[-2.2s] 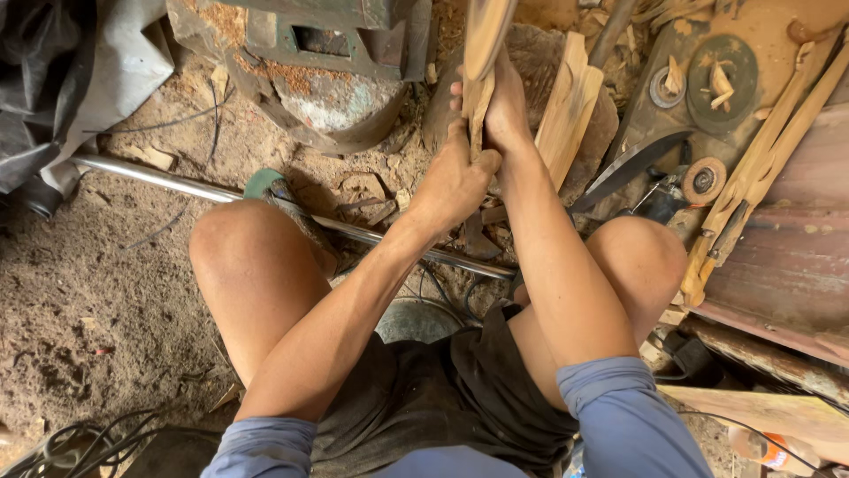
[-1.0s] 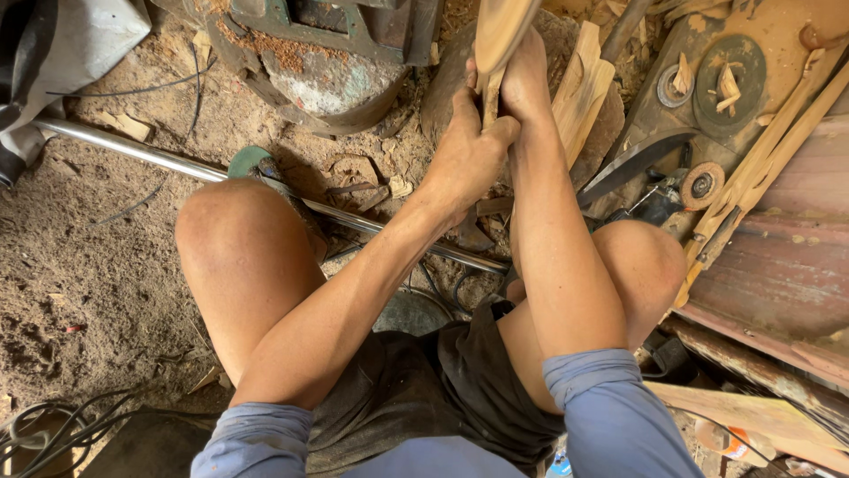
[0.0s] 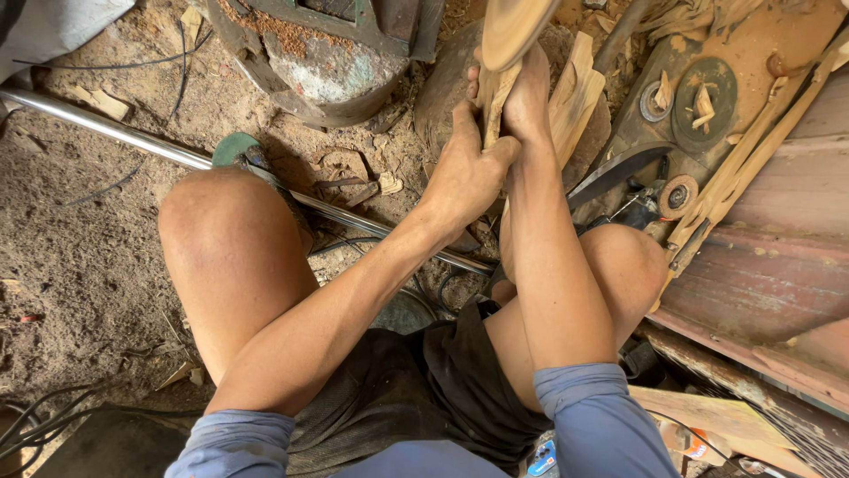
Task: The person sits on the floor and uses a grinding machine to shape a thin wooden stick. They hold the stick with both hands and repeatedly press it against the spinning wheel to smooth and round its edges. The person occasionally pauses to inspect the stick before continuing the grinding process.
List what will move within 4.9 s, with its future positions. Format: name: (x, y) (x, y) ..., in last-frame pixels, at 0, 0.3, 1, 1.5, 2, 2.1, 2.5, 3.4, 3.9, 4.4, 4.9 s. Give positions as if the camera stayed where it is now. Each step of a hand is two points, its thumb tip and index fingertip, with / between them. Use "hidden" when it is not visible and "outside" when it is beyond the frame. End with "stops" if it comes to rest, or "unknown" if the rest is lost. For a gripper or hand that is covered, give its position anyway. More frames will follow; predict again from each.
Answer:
flat curved wooden piece: (496, 88) (501, 83) (502, 84) (496, 107) (501, 84) (503, 83) (500, 82) (491, 101) (525, 125) (509, 87) (499, 94)
left hand: (515, 140)/(475, 95) (519, 129)/(483, 95) (514, 159)/(484, 119) (496, 221)/(478, 177) (507, 165)/(478, 131) (511, 153)/(477, 112) (523, 127)/(492, 86) (488, 214)/(470, 167) (517, 277)/(494, 219) (500, 171)/(494, 130) (492, 201)/(487, 148)
right hand: (502, 35)/(495, 40) (522, 16)/(496, 34) (526, 34)/(495, 45) (529, 83)/(500, 70) (525, 40)/(497, 48) (521, 36)/(499, 41) (527, 20)/(500, 34) (518, 81)/(505, 53) (559, 120)/(522, 98) (537, 57)/(526, 26) (512, 74)/(515, 38)

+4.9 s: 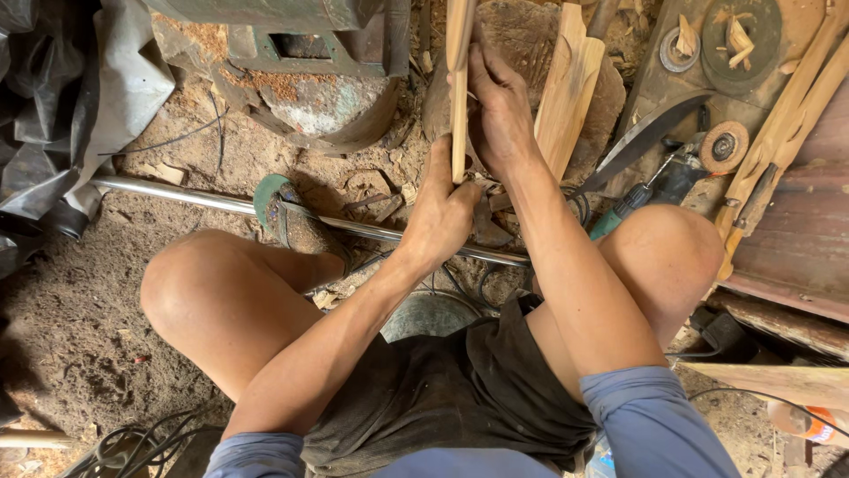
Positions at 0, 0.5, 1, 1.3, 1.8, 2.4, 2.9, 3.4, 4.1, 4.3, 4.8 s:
flat curved wooden piece: (459, 85) (446, 124) (452, 90) (454, 84) (447, 90) (457, 85) (457, 79) (466, 78) (458, 126) (508, 143) (490, 132)
left hand: (470, 190)/(459, 139) (456, 249)/(442, 187) (461, 194)/(450, 139) (462, 172)/(453, 130) (456, 194)/(447, 148) (468, 190)/(454, 156) (470, 149)/(459, 121) (479, 119)/(461, 79) (467, 229)/(456, 190) (450, 268)/(444, 194) (515, 214)/(458, 146)
right hand: (469, 63)/(469, 27) (460, 124)/(453, 89) (472, 61)/(458, 35) (473, 47)/(462, 18) (466, 66)/(456, 38) (476, 55)/(461, 29) (472, 30)/(454, 18) (481, 7)/(464, 8) (482, 93)/(473, 57) (576, 86)/(509, 66) (539, 94)/(487, 81)

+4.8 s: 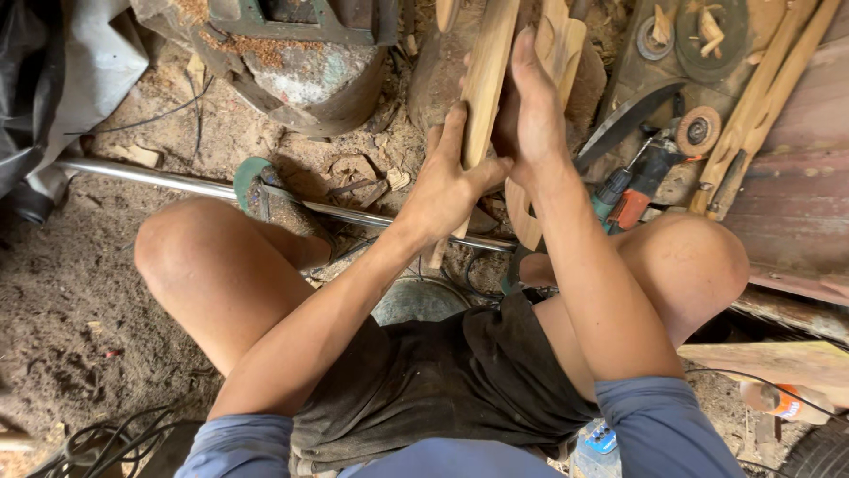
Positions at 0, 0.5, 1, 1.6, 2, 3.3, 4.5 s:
flat curved wooden piece: (486, 86) (459, 67) (448, 92) (446, 133) (444, 148) (459, 101) (453, 141)
left hand: (512, 166)/(453, 106) (482, 86)/(463, 60) (471, 131)/(450, 92) (469, 195)/(439, 148) (468, 212)/(433, 166) (484, 126)/(468, 99) (479, 193)/(461, 154)
right hand: (534, 42)/(482, 38) (474, 2)/outside (463, 36)/(460, 0) (459, 93)/(457, 55) (457, 111)/(454, 72) (472, 34)/(462, 9) (463, 95)/(461, 59)

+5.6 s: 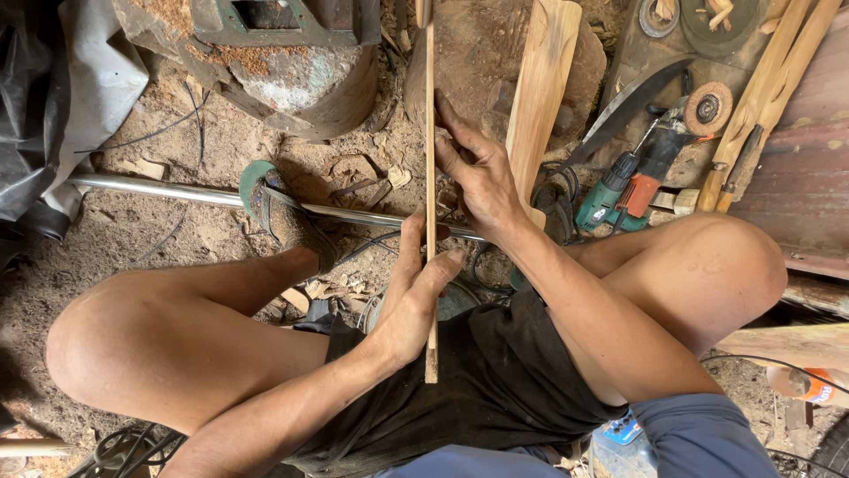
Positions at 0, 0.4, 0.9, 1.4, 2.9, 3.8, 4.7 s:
flat curved wooden piece: (431, 179) (432, 136) (436, 86) (441, 55) (431, 176) (497, 164) (450, 45)
left hand: (454, 261)/(438, 207) (459, 201)/(438, 161) (459, 130)/(448, 105) (468, 71)/(449, 62) (464, 253)/(440, 214) (479, 186)/(473, 159) (471, 108)/(436, 50)
right hand: (440, 146)/(438, 105) (443, 87)/(440, 46) (445, 18)/outside outside (443, 136)/(432, 100) (503, 103)/(468, 106) outside

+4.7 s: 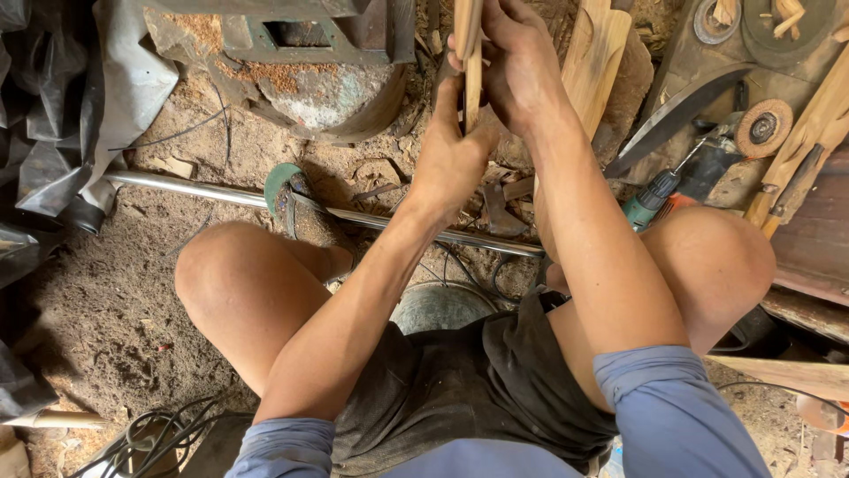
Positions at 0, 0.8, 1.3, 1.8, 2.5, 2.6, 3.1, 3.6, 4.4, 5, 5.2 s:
flat curved wooden piece: (472, 73) (471, 65) (464, 78) (460, 106) (458, 80) (460, 79) (464, 77) (467, 78) (482, 117) (482, 84) (476, 82)
left hand: (492, 137)/(458, 76) (494, 107)/(474, 56) (484, 164)/(468, 117) (479, 230)/(462, 174) (481, 166)/(462, 116) (478, 158)/(460, 108) (483, 119)/(458, 66) (485, 120)/(461, 75) (474, 262)/(461, 200) (500, 142)/(487, 102) (497, 122)/(490, 95)
right hand: outside outside/(465, 4) (479, 21)/outside (469, 95)/(465, 47) (476, 33)/(453, 25) (473, 23)/(453, 17) (477, 0)/(457, 4) (481, 5)/(462, 2) (532, 77)/(480, 65) (504, 13)/outside outside/(476, 3)

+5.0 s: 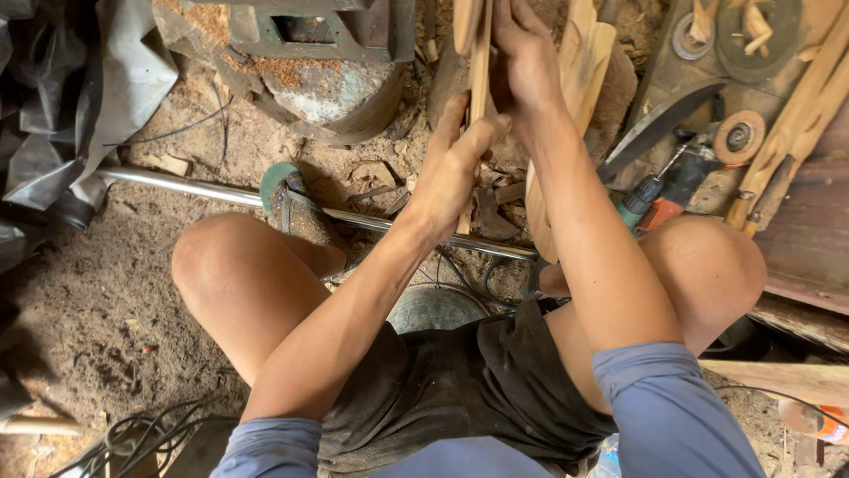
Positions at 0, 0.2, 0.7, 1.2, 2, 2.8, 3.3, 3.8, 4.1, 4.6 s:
flat curved wooden piece: (480, 73) (474, 71) (465, 80) (455, 115) (459, 165) (457, 188) (500, 152) (616, 132) (596, 140) (515, 131)
left hand: (498, 125)/(484, 91) (495, 105)/(487, 84) (486, 126)/(477, 96) (471, 192)/(461, 150) (479, 258)/(466, 204) (473, 297)/(459, 236) (480, 314)/(436, 232) (460, 268)/(477, 202) (508, 251)/(525, 208) (523, 218)/(529, 191)
right hand: (502, 5)/outside outside (477, 8)/outside (462, 65)/(463, 21) (467, 125)/(463, 85) (466, 166)/(463, 126) (535, 178)/(501, 144) (531, 207)/(515, 177) (513, 161)/(514, 153) (491, 131)/(493, 87)

